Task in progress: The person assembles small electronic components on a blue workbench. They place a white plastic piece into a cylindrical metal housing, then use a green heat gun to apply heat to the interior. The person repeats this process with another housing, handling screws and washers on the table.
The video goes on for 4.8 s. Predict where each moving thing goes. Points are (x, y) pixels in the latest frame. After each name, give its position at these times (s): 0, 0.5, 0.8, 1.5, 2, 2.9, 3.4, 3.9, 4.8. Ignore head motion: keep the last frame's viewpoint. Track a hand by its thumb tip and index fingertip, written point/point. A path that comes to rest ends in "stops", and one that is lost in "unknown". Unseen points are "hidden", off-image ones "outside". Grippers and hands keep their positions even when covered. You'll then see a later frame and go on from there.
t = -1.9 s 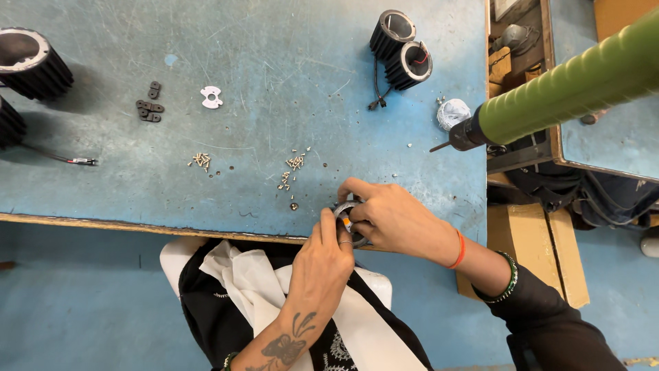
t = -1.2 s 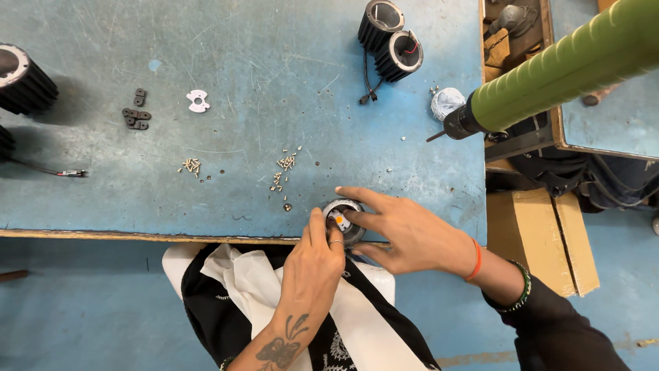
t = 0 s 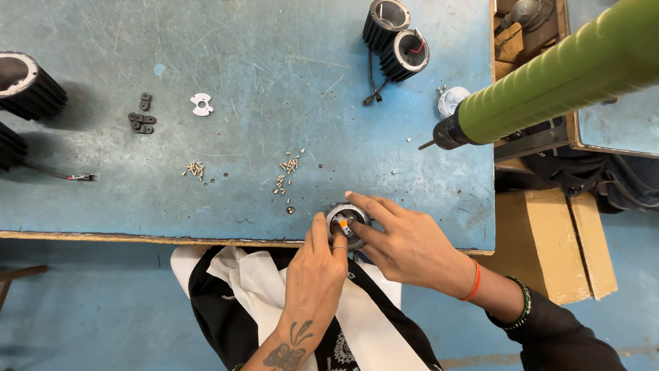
black finned cylindrical housing with cable: (347, 226) (348, 223) (350, 217) (349, 214) (345, 215) (337, 215) (338, 214) (341, 210) (350, 214)
green electric screwdriver: (551, 77) (551, 77) (551, 77) (551, 77) (551, 77) outside outside outside (480, 245)
white plastic LED holder: (344, 225) (345, 221) (347, 217) (345, 213) (341, 213) (336, 214) (337, 213) (339, 210) (345, 213)
small silver screw: hidden hidden (305, 148) (340, 151) (388, 145) (408, 143) (393, 129) (410, 157) hidden
left hand: (329, 255)/(331, 225) (330, 252)/(333, 227) (336, 241)/(335, 219) (330, 239)/(333, 216) (330, 240)/(331, 217) (321, 240)/(323, 218) (321, 239)/(323, 217) (324, 233)/(326, 212) (332, 239)/(334, 223)
right hand: (366, 247)/(353, 223) (370, 185)/(360, 173) (314, 149)/(307, 143) (346, 155)/(343, 150) (391, 152)/(386, 141) (407, 155)/(411, 138) (391, 142)/(397, 128) (608, 95)/(530, 7) (456, 239)/(411, 169)

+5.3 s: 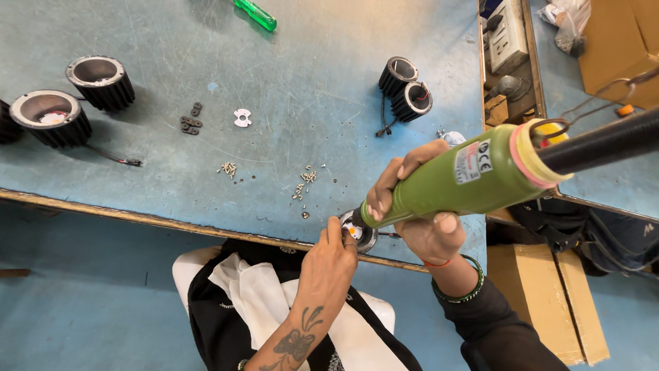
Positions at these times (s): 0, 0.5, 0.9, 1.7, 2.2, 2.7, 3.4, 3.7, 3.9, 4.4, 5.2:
green electric screwdriver: (458, 180) (408, 170) (393, 163) (399, 168) (411, 167) (407, 172) (451, 182) (531, 160) (541, 162) (539, 180) (512, 158)
left hand: (338, 254)/(340, 239) (338, 253)/(340, 233) (339, 253)/(341, 234) (340, 254)/(342, 236) (340, 253)/(342, 232) (340, 253)/(342, 234) (338, 252)/(340, 236) (336, 255)/(341, 234) (334, 260)/(341, 235) (331, 268)/(343, 231) (311, 166)/(304, 166)
right hand: (442, 220)/(409, 173) (390, 215)/(375, 168) (373, 206)/(356, 168) (375, 213)/(361, 168) (388, 213)/(373, 166) (384, 215)/(372, 168) (432, 227)/(402, 176) (533, 197)/(467, 156) (552, 189)/(496, 141) (559, 202)/(504, 146) (508, 194)/(479, 152)

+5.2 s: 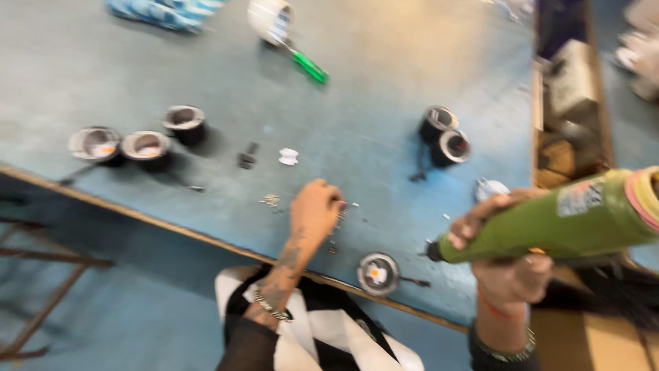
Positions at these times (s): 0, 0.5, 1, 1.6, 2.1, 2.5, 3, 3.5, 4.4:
green electric screwdriver: (551, 218) (491, 223) (571, 288) (540, 285) (580, 284) (573, 281) (571, 274) (572, 271) (531, 245)
small silver screw: hidden (347, 184) (373, 292) (389, 300) (402, 296) (406, 285) (411, 277) (407, 274) hidden
left hand: (344, 203)/(338, 203) (342, 186)/(342, 182) (366, 293)/(365, 287) (378, 300)/(369, 277) (363, 268)/(359, 239) (371, 297)/(387, 245) (372, 304)/(377, 268) (362, 292)/(378, 271) (372, 292)/(375, 267)
right hand: (533, 261)/(507, 210) (529, 212)/(501, 198) outside/(528, 258) (640, 369)/(516, 257) outside/(554, 255) (655, 358)/(542, 253) (658, 350)/(545, 246) (622, 346)/(518, 245) (514, 281)/(467, 228)

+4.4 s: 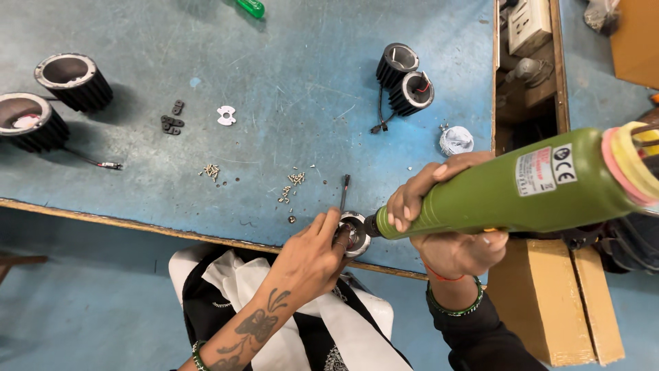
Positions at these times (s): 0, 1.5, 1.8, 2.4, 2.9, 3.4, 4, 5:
black finned cylindrical housing with cable: (352, 235) (353, 232) (352, 232) (348, 237) (338, 233) (337, 231) (338, 229) (334, 260)
green electric screwdriver: (510, 193) (498, 196) (481, 196) (513, 201) (498, 197) (459, 188) (439, 190) (576, 14)
white plastic LED holder: (349, 233) hidden hidden (344, 234) (338, 230) (337, 230) (336, 228) hidden
left hand: (341, 254)/(343, 228) (338, 260)/(345, 231) (344, 258)/(348, 221) (348, 265)/(344, 205) (340, 257)/(336, 204) (335, 253)/(338, 202) (339, 253)/(340, 201) (372, 269)/(313, 244)
right hand: (493, 234)/(440, 180) (504, 241)/(439, 187) (479, 234)/(427, 187) (506, 251)/(436, 187) (473, 243)/(424, 186) (441, 235)/(402, 176) (411, 237)/(383, 179) (377, 269)/(383, 232)

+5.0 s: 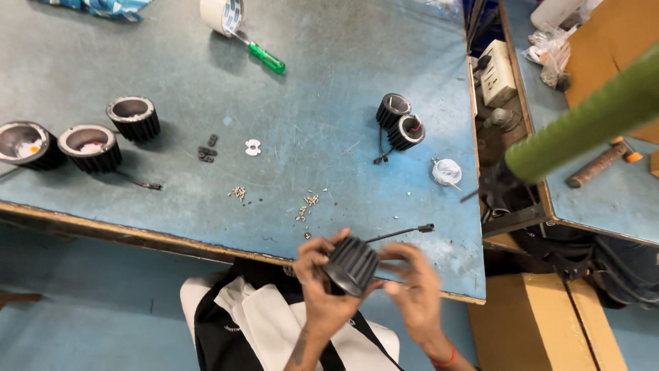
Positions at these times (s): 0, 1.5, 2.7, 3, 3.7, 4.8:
black finned cylindrical housing with cable: (350, 266) (350, 247) (355, 245) stops
small black plastic clip: (212, 140) (212, 140) (335, 220) (365, 239) (363, 236) (366, 241)
left hand: (381, 282)/(328, 256) (354, 265)/(358, 245) (363, 261)/(363, 240) stops
right hand: (386, 279)/(390, 247) (368, 253)/(349, 242) (362, 216)/(355, 208) (375, 245)/(371, 237) (373, 242)/(364, 231) (373, 243)/(384, 217)

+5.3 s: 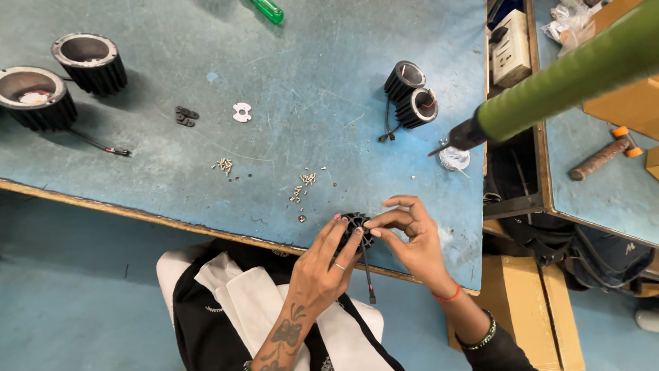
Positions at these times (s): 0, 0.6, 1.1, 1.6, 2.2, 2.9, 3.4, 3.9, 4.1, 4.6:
left hand: (356, 251)/(359, 227) (354, 254)/(360, 227) (358, 248)/(355, 234) (348, 247)/(369, 239) (347, 246)/(367, 239) (346, 248)/(367, 236) (354, 247)/(362, 227) stops
right hand: (375, 230)/(386, 203) (370, 233)/(380, 214) (370, 235)/(364, 221) (372, 230)/(364, 220) (375, 230)/(365, 223) (380, 238)/(364, 229) (369, 229)/(382, 205) (363, 194)/(362, 186) (326, 184)/(322, 176) (315, 179)/(316, 173)

